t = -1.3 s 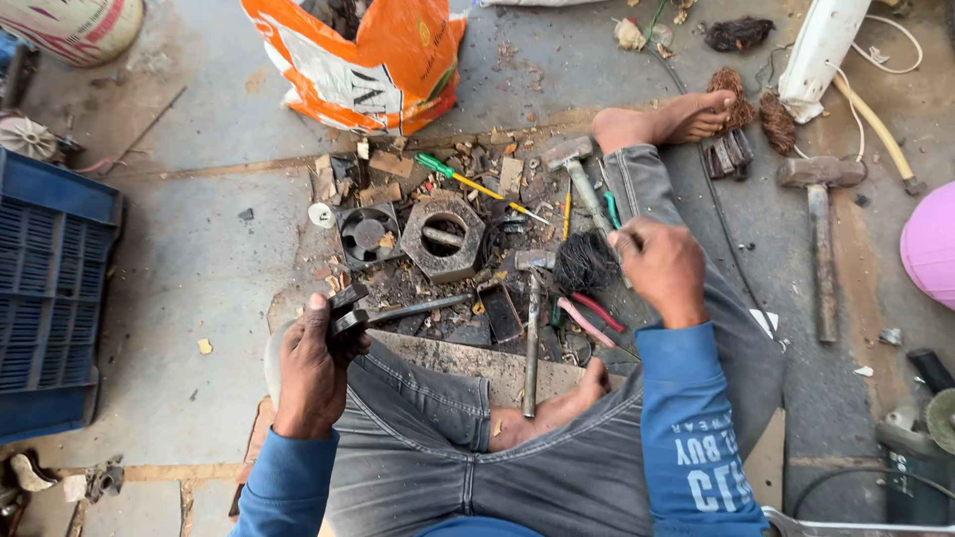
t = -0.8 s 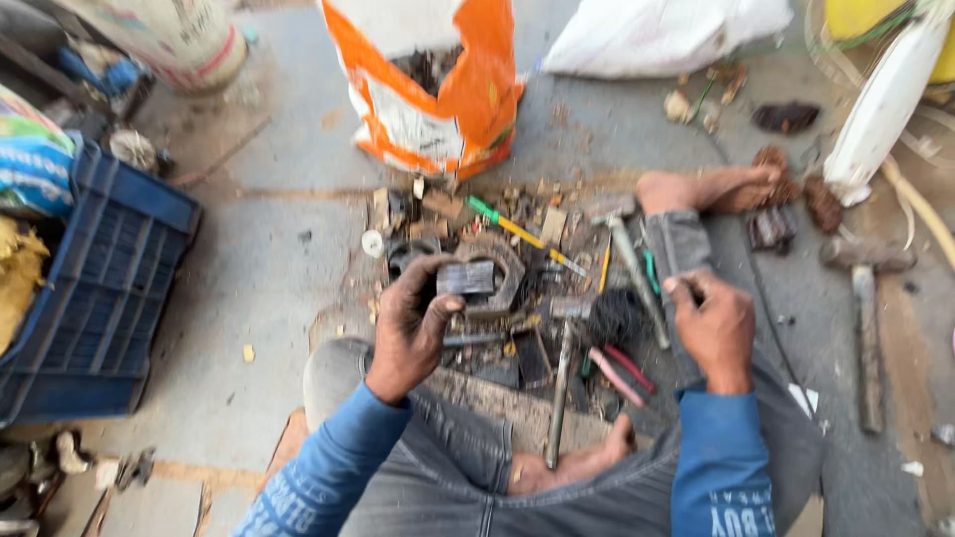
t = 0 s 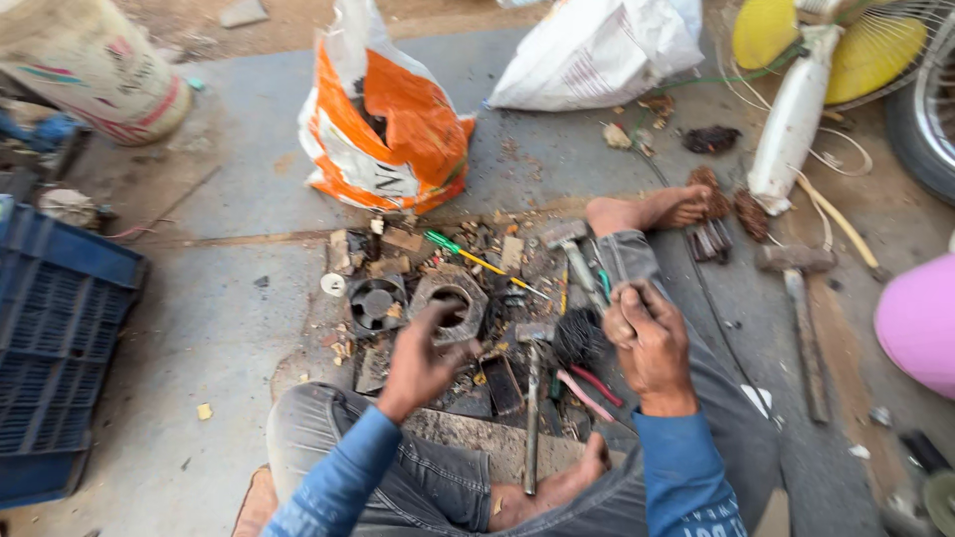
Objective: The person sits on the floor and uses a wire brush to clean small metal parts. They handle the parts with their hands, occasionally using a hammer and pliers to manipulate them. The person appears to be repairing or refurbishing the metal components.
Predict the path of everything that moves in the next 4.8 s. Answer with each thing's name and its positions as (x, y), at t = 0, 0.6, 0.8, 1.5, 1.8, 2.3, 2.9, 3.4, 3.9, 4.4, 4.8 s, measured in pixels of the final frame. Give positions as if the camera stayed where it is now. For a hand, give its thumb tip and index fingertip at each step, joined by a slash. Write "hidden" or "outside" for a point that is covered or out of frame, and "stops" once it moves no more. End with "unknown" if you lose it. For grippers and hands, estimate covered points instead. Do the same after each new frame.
small tangle of thin wire: hidden hidden hidden (463, 358) (461, 369) (448, 399) (472, 383) (497, 363) (493, 389) stops
left hand: (477, 347)/(460, 300) (507, 324)/(508, 303) (467, 319)/(485, 319) (469, 370)/(470, 348) (457, 383)/(452, 356) (444, 411)/(450, 401) (467, 393)/(464, 385) (482, 375)/(479, 373) (485, 389)/(482, 385) (485, 388)/(483, 395) (488, 392)/(485, 396)
right hand: (624, 291)/(613, 298) (585, 291)/(568, 291) (540, 347)/(539, 340) (492, 382)/(495, 364) (465, 377)/(470, 373) (451, 403)/(444, 383) (479, 380)/(482, 380) (514, 370)/(511, 350) (505, 379)/(502, 396) (488, 397)/(491, 374) (497, 395)/(501, 392)

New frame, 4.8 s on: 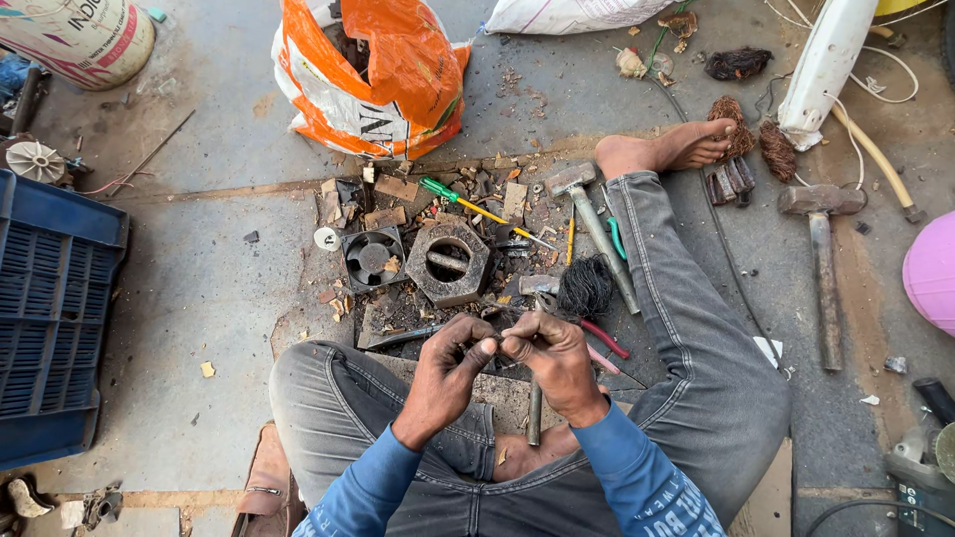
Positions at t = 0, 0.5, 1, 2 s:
small tangle of thin wire: (500, 343) (470, 343) (497, 339) (487, 338)
left hand: (495, 344)/(492, 347) (457, 330)/(465, 310) (493, 348)/(474, 302) (466, 326)/(466, 316)
right hand: (505, 345)/(509, 342) (496, 354)/(489, 312) (515, 323)/(509, 311) (501, 330)/(500, 321)

